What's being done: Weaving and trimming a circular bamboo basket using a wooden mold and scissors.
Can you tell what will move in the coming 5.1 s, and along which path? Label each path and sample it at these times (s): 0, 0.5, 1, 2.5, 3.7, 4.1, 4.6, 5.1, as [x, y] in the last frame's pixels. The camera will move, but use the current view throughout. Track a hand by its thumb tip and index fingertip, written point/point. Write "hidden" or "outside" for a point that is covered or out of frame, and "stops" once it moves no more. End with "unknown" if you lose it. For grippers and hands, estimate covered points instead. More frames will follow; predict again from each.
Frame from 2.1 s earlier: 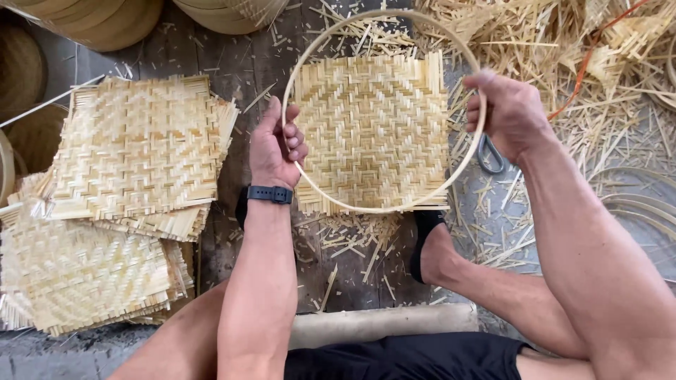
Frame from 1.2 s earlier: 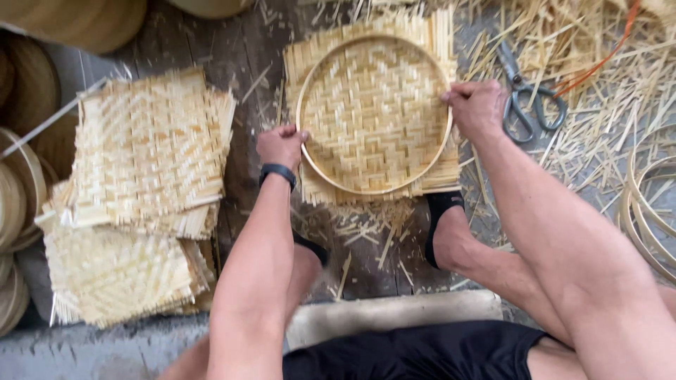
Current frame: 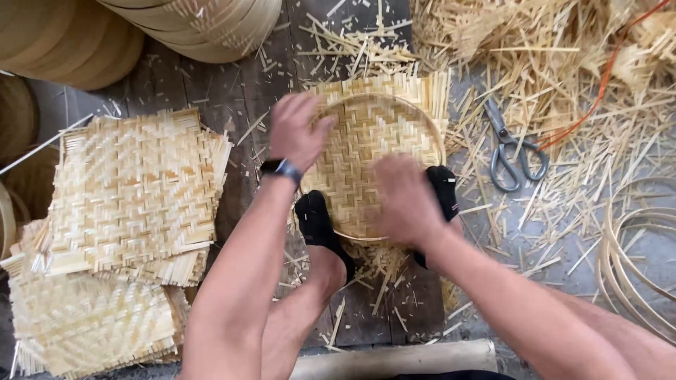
thin bamboo hoop: [372, 167] [379, 157] [373, 152] [349, 147] [382, 152] [373, 171] [358, 164] [357, 170]
woven bamboo mat: [372, 164] [377, 154] [373, 152] [351, 145] [381, 148] [374, 170] [360, 165] [360, 170]
round wooden mold: hidden hidden hidden hidden [381, 150] [373, 171] [358, 164] [357, 170]
large metal scissors: [510, 148] [510, 148] [510, 148] [510, 148] [510, 148] [501, 145] [476, 155] [447, 161]
left hand: [333, 125]/[321, 103] [363, 84]/[368, 81] [361, 80]/[355, 83] [285, 110]/[287, 128] unknown
right hand: [370, 206]/[376, 169] [370, 147]/[365, 120] [382, 79]/[382, 82] outside [473, 123]/[449, 125] [475, 171]/[496, 159] [477, 187]/[497, 169] [443, 176]/[462, 162]

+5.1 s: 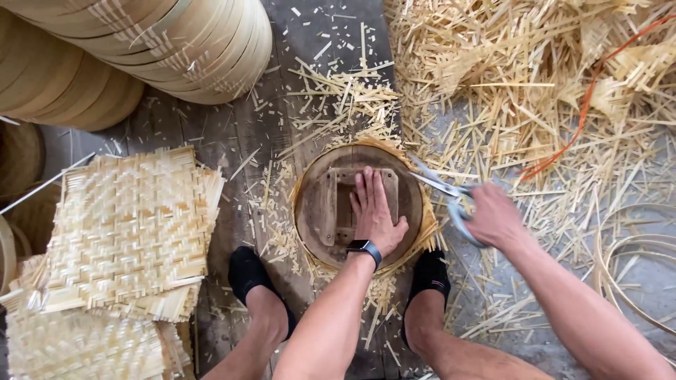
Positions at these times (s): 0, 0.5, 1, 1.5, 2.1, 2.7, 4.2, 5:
woven bamboo mat: [361, 208] [359, 209] [357, 204] [356, 206] [352, 209] [355, 210] [351, 206] [347, 210]
large metal scissors: [452, 194] [434, 181] [413, 162] [417, 166] [434, 177] [430, 173] [431, 174] [413, 174]
left hand: [404, 219]/[372, 169] [392, 229]/[379, 174] [382, 241]/[391, 186] [405, 210]/[362, 184] [389, 244]/[371, 198] [373, 261]/[377, 210] [374, 251]/[376, 192] [353, 251]/[378, 209]
right hand: [449, 210]/[469, 194] [440, 188]/[459, 180] [426, 176]/[450, 164] [434, 177]/[455, 164] [454, 186]/[458, 173] [441, 184]/[456, 171] [444, 185]/[458, 177] [432, 181]/[445, 167]

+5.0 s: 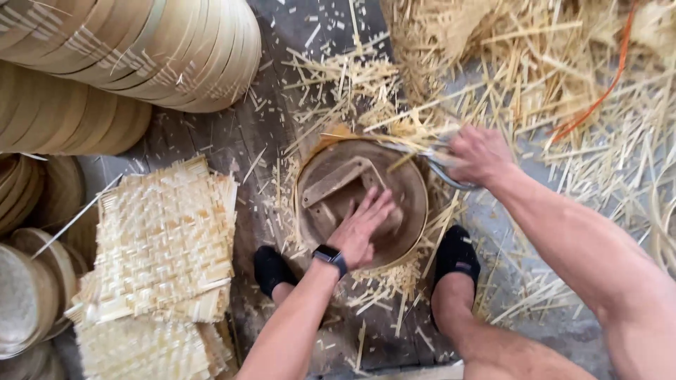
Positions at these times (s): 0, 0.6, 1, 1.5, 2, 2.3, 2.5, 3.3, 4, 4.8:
thin bamboo hoop: [362, 204] [366, 198] [367, 204] [367, 203] [364, 205] [369, 206] [363, 204] [358, 205] [376, 214] [381, 220]
round wooden mold: [362, 204] [366, 198] [367, 204] [367, 203] [364, 205] [369, 206] [363, 204] [358, 206] [376, 214] [381, 221]
large metal scissors: [433, 155] [448, 151] [443, 153] [445, 156] [449, 155] [421, 147] [434, 147] [489, 127] [455, 160] [502, 143]
left hand: [372, 241]/[393, 197] [401, 231]/[374, 183] [394, 243]/[378, 190] [379, 256]/[383, 200] [360, 251]/[381, 207] [356, 253]/[386, 211] [348, 251]/[379, 218] [345, 241]/[365, 215] [422, 254]/[381, 206] [403, 159]/[391, 157]
right hand: [450, 162]/[464, 145] [466, 166]/[480, 149] [459, 158]/[476, 148] [453, 160]/[473, 147] [460, 160]/[473, 148] [438, 158]/[453, 134] [458, 155]/[465, 146] [480, 149]/[503, 144] [465, 170]/[481, 169] [439, 207]/[446, 211]

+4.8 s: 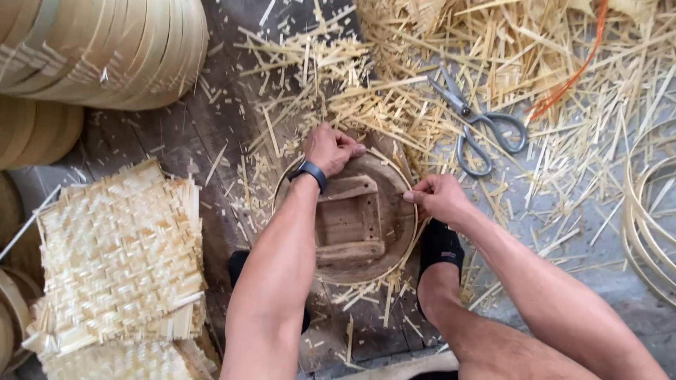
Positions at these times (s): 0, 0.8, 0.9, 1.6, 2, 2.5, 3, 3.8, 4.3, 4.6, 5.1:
thin bamboo hoop: [346, 215] [339, 217] [338, 219] [338, 187] [338, 189] [301, 192] [258, 169] [303, 189] [341, 183] [340, 186] outside
woven bamboo mat: hidden hidden hidden hidden hidden hidden [261, 168] [303, 189] [341, 186] [341, 188] outside
round wooden mold: [346, 216] [332, 223] [329, 228] [329, 196] [330, 197] [298, 200] [416, 218] [302, 214] stops
left hand: [364, 149]/[352, 148] [274, 195]/[266, 191] [272, 213]/[265, 214] [345, 258]/[339, 257] [346, 258]/[342, 259] [315, 255]/[292, 242] [198, 211]/[219, 207] [197, 180]/[220, 185] [281, 172]/[226, 161] [402, 258]/[395, 226] [267, 225]/[264, 192]
right hand: [404, 197]/[412, 199] [400, 216]/[409, 206] [400, 222]/[410, 210] [402, 214]/[406, 212] [401, 212]/[407, 213] [309, 217]/[319, 189] [426, 177]/[401, 174] [445, 191]/[435, 180] [424, 207]/[424, 200] [427, 236]/[424, 238] [412, 237]/[415, 235]

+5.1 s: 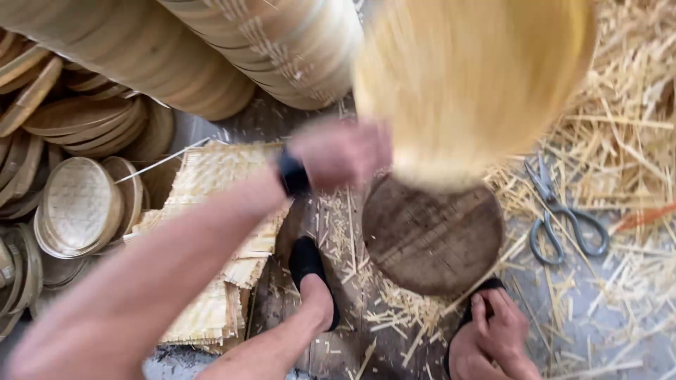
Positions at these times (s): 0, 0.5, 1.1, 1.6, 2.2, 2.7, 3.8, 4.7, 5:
woven bamboo mat: [227, 195] [227, 195] [227, 195] [221, 209] [339, 194] [413, 223] [447, 228] [465, 248] [422, 228]
left hand: [365, 229]/[377, 202] [326, 216]/[319, 184] [330, 242]/[297, 201] [269, 243]/[246, 232] [312, 309]/[329, 271] [373, 319]/[391, 303] [418, 283]/[416, 282] [444, 309]/[446, 302] [365, 232]/[351, 232]
right hand: [476, 298]/[480, 297] [475, 300]/[477, 299] [476, 294]/[480, 295] [457, 282]/[453, 298] [511, 257]/[478, 258] [486, 266]/[487, 259] [424, 267]/[425, 231] [414, 269]/[422, 239] [417, 271]/[421, 232]

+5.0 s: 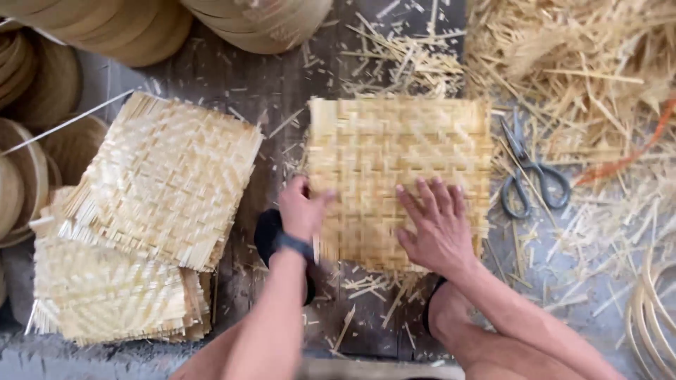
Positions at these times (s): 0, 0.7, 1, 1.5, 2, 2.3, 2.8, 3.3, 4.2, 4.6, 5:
woven bamboo mat: [399, 182] [380, 168] [379, 165] [397, 181] [397, 181] [397, 181] [397, 181] [397, 181] [397, 181] [397, 166] [401, 175]
thin bamboo hoop: hidden outside outside outside [417, 154] [393, 164] [400, 174] [403, 176] [396, 180] [408, 174] [408, 185]
left hand: [336, 191]/[319, 192] [329, 182]/[317, 178] [329, 179]/[300, 161] [447, 170]/[475, 164] [290, 157]/[308, 150] [284, 153]/[300, 157] [326, 175]/[319, 164] [329, 175]/[322, 169] [326, 176]/[320, 172] [402, 100]/[402, 85] [395, 112]/[406, 103]
right hand: [396, 230]/[401, 187] [672, 297]/outside outside outside [558, 153]/[567, 115] [512, 165]/[514, 130] [476, 172]/[486, 154] [486, 167]/[490, 160] [482, 171]/[486, 165] [367, 245]/[363, 209] [386, 231]/[379, 199]

